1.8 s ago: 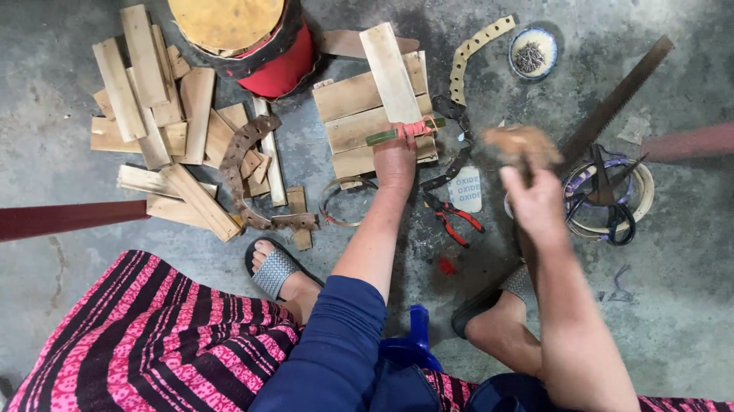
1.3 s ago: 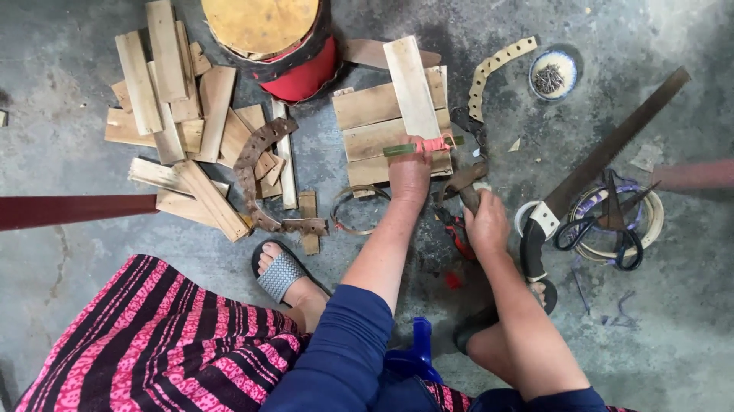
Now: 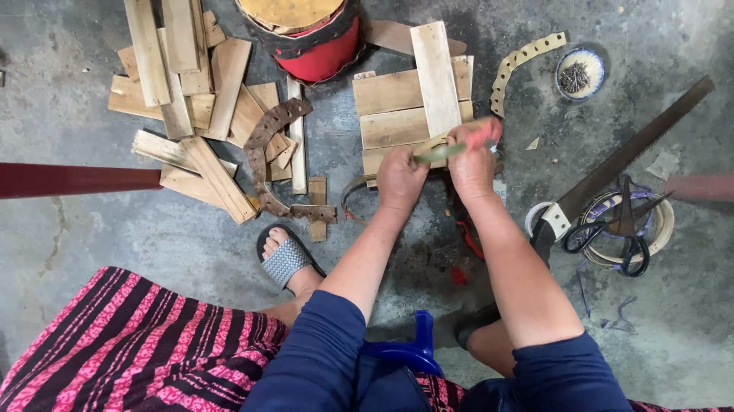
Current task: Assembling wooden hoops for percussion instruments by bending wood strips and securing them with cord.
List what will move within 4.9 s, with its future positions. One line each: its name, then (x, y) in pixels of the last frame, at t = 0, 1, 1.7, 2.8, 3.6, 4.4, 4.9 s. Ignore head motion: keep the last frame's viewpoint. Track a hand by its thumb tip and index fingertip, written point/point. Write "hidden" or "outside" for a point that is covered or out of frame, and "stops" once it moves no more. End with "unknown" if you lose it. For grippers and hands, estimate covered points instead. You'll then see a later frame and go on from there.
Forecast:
claw hammer with wooden handle: hidden (461, 191) (461, 191) (461, 191) hidden hidden (491, 201)
bamboo hoop with red cord binding: (455, 144) (460, 128) stops
left hand: (429, 161)/(411, 169) (437, 139)/(440, 130) (438, 140)/(442, 131) (435, 152)/(420, 159) (454, 136)/(447, 129) (451, 131)/(448, 131) (449, 134)/(447, 136)
right hand: (446, 138)/(452, 137) (450, 133)/(453, 131) (453, 131)/(453, 133) (452, 133)/(455, 131) (447, 131)/(455, 131) (455, 133)/(449, 120) (496, 202)/(510, 189)

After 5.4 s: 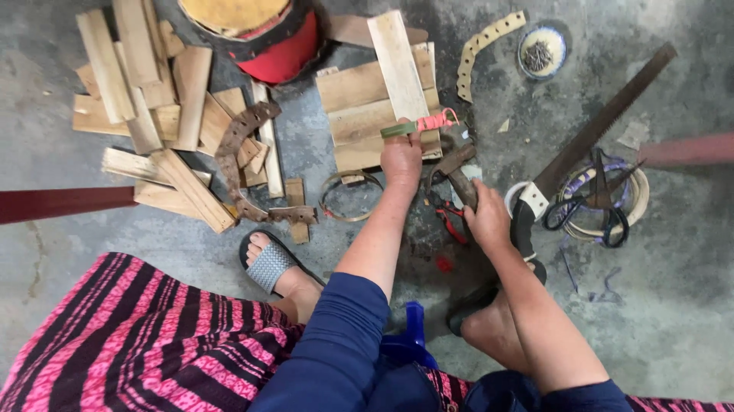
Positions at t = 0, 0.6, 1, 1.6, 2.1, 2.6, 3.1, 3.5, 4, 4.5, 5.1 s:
claw hammer with wooden handle: (466, 191) (460, 167) (448, 161) (451, 157) (447, 158) (452, 162) stops
bamboo hoop with red cord binding: (417, 127) (420, 125) (424, 118) (422, 112) (421, 113) (420, 120) (426, 122) (435, 117) (426, 118) (427, 112) (428, 112)
right hand: (466, 209)/(477, 181) (447, 179)/(462, 147) (429, 166)/(447, 154) (430, 165)/(449, 158) (428, 167)/(447, 153) (435, 169)/(452, 152) (434, 165)/(448, 149) (434, 165)/(447, 149) (432, 166)/(449, 154) stops

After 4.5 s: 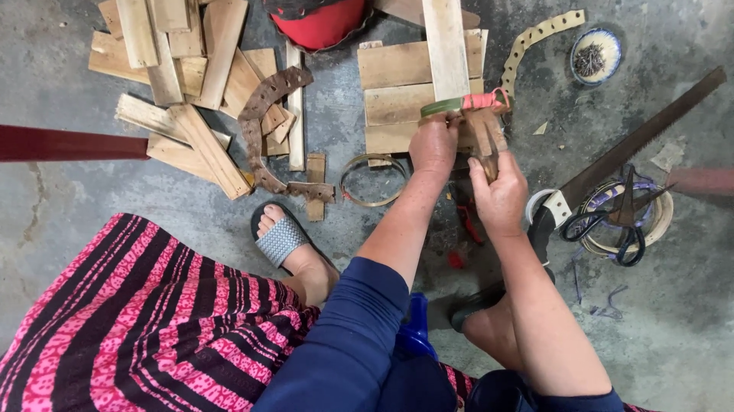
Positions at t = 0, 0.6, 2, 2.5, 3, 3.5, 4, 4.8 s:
left hand: (455, 121)/(451, 127) (454, 123)/(449, 129) (447, 128)/(436, 137) (451, 126)/(438, 140) (446, 133)/(442, 128) (439, 124)/(421, 126) (440, 121)/(431, 128) (442, 120)/(426, 101)
right hand: (468, 160)/(486, 156) (465, 162)/(486, 157) (473, 173)/(495, 154) (473, 165)/(492, 148) (470, 164)/(488, 145) (472, 166)/(491, 149) (476, 171)/(497, 158) (469, 160)/(490, 141)

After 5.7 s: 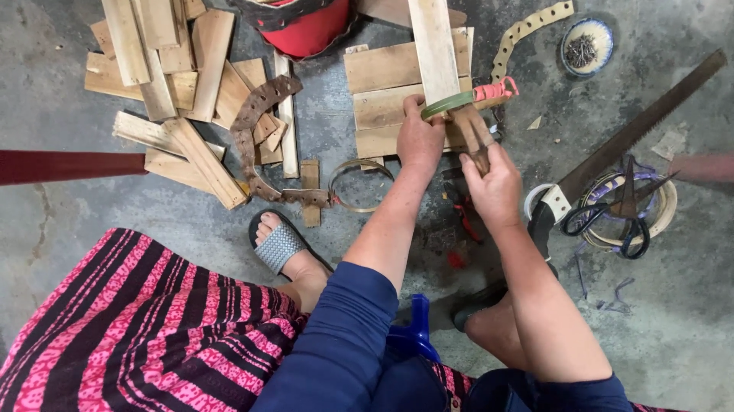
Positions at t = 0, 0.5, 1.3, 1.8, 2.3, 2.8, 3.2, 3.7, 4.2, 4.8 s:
claw hammer with wooden handle: (478, 152) (487, 154) (476, 154) (493, 162) (531, 173) (522, 193) (519, 196) (515, 163) (535, 165) (535, 165)
bamboo hoop with red cord binding: (468, 101) (470, 100) (470, 97) (468, 102) (458, 111) (456, 111) (454, 113) (438, 72) (444, 113) (442, 111)
pale wooden slat: (436, 50) (436, 50) (436, 50) (436, 50) (453, 57) (459, 58) (464, 54) (466, 54) (449, 61) (429, 63)
left hand: (436, 114)/(421, 101) (437, 114)/(423, 100) (436, 114)/(422, 101) (440, 113)/(428, 102) (431, 118)/(424, 111) (432, 123)/(423, 113) (430, 118)/(420, 117) (434, 95)/(424, 96) (434, 121)/(424, 120) (437, 129)/(421, 133)
right hand: (458, 159)/(477, 145) (466, 160)/(484, 159) (464, 161)/(480, 137) (470, 169)/(487, 156) (509, 175)/(519, 178) (508, 201)/(533, 191) (506, 206)/(528, 196) (495, 162)/(511, 150) (459, 124)/(465, 111) (460, 105)/(457, 105)

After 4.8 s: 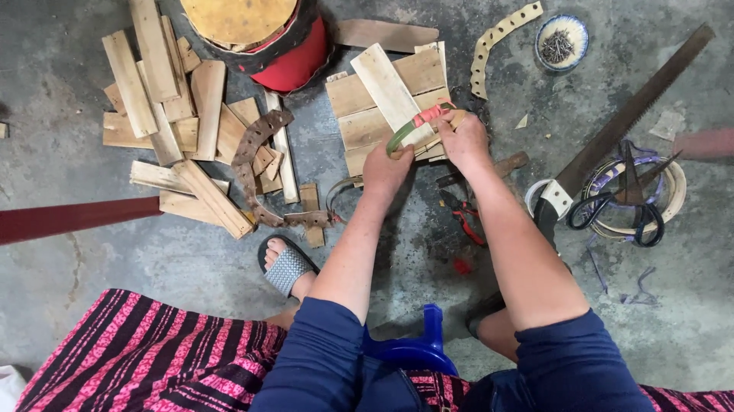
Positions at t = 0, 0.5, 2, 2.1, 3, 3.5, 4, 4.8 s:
claw hammer with wooden handle: (507, 172) (507, 172) (507, 172) (507, 172) (514, 204) (461, 180) (461, 184) (467, 184)
bamboo hoop with red cord binding: (421, 130) (431, 135) (424, 134) (426, 136) (432, 132) stops
left hand: (415, 148)/(403, 153) (413, 149)/(407, 154) (409, 151)/(413, 164) (409, 150)/(415, 162) (413, 152)/(420, 165) stops
right hand: (439, 123)/(437, 122) (455, 154)/(463, 142) (425, 144)/(431, 143) (432, 150)/(436, 142) (501, 215)/(522, 195) (455, 193)/(471, 176) (453, 199)/(469, 181) (456, 201)/(473, 180)

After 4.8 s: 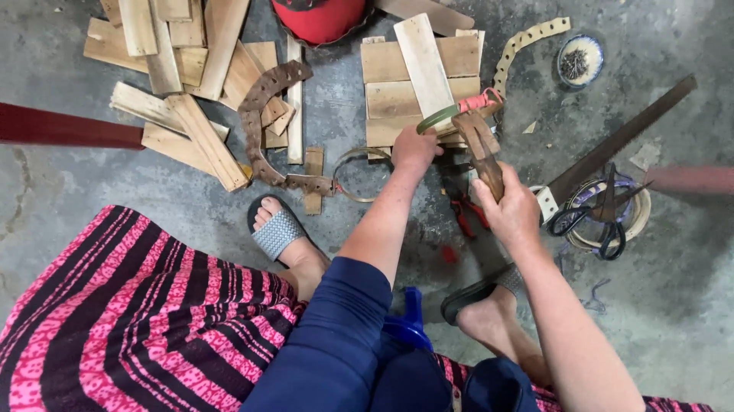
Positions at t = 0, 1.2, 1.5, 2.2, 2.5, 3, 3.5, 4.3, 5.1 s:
claw hammer with wooden handle: (487, 169) (505, 200) (502, 181) (520, 211) (520, 211) (520, 211) (520, 211) hidden hidden
bamboo hoop with red cord binding: (459, 113) (447, 118) (453, 118) (450, 121) (459, 105) (438, 87) (444, 108) outside outside
pale wooden slat: (425, 69) (422, 68) (429, 65) (434, 63) (465, 62) (466, 51) (477, 69) outside (455, 367)
left hand: (430, 133)/(436, 145) (424, 147)/(414, 131) (428, 149)/(416, 129) (426, 151)/(432, 132) (430, 146)/(430, 121) (432, 139)/(422, 113) (424, 143)/(403, 98) outside/(366, 182) (334, 328)/(444, 210)
right hand: (475, 184)/(492, 166) (501, 216)/(522, 204) (505, 177)/(511, 160) (466, 144)/(461, 125) (458, 144)/(458, 132) (475, 108)/(471, 112) (504, 113)/(502, 111) outside outside

